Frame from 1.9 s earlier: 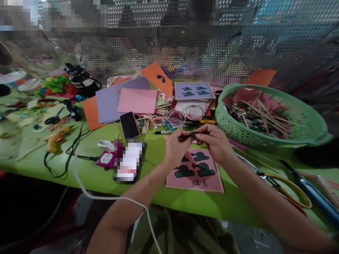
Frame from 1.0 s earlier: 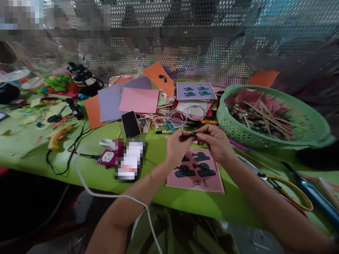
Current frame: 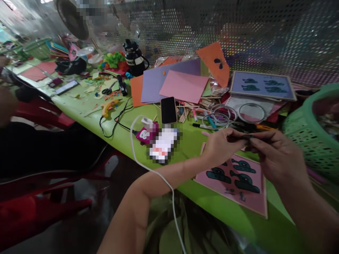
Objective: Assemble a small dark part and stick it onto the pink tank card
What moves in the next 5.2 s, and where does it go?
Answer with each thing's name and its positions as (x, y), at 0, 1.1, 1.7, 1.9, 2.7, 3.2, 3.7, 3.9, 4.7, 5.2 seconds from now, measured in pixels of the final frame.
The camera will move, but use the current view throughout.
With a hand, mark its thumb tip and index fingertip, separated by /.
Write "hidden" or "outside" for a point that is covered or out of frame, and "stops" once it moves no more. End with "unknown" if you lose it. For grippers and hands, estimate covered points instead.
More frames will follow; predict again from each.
small dark craft piece: (247, 139) (246, 133) (248, 132) stops
left hand: (254, 142)/(247, 141) (247, 139)/(246, 136) (250, 139)/(245, 137) (250, 139)/(245, 136) (252, 138)/(246, 135) (252, 137)/(246, 135) (252, 135)/(246, 134) stops
right hand: (247, 139)/(254, 138) (248, 134)/(251, 136) (248, 134)/(250, 135) (250, 135)/(251, 135) (253, 134)/(254, 134) (253, 134)/(252, 135) (250, 134)/(254, 134) stops

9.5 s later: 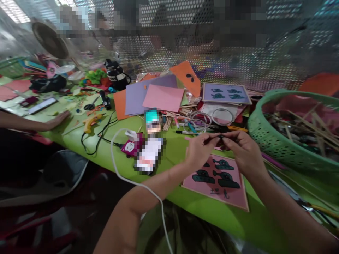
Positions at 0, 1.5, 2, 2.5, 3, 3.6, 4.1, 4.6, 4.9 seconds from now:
right hand: (220, 139)/(223, 138) (221, 140)/(224, 138) (220, 141)/(225, 138) (222, 141)/(225, 138) (221, 137)/(224, 136) (220, 138)/(223, 136) (223, 138)/(222, 136) (226, 137)/(226, 142) (229, 140)/(230, 145)

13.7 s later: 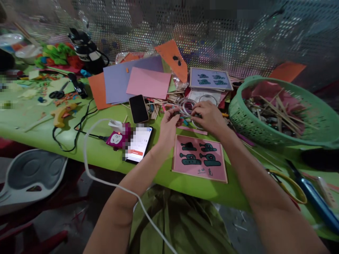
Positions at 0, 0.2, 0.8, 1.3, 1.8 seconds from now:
small dark craft piece: (176, 114) (180, 117) stops
left hand: (180, 116)/(180, 112) (186, 119)/(188, 115) (189, 119)/(187, 119) (188, 118)/(187, 118) (189, 123)/(188, 113)
right hand: (191, 117)/(191, 118) (194, 118)/(195, 120) (192, 120)/(193, 123) (193, 116)/(192, 116) (199, 112)/(200, 114)

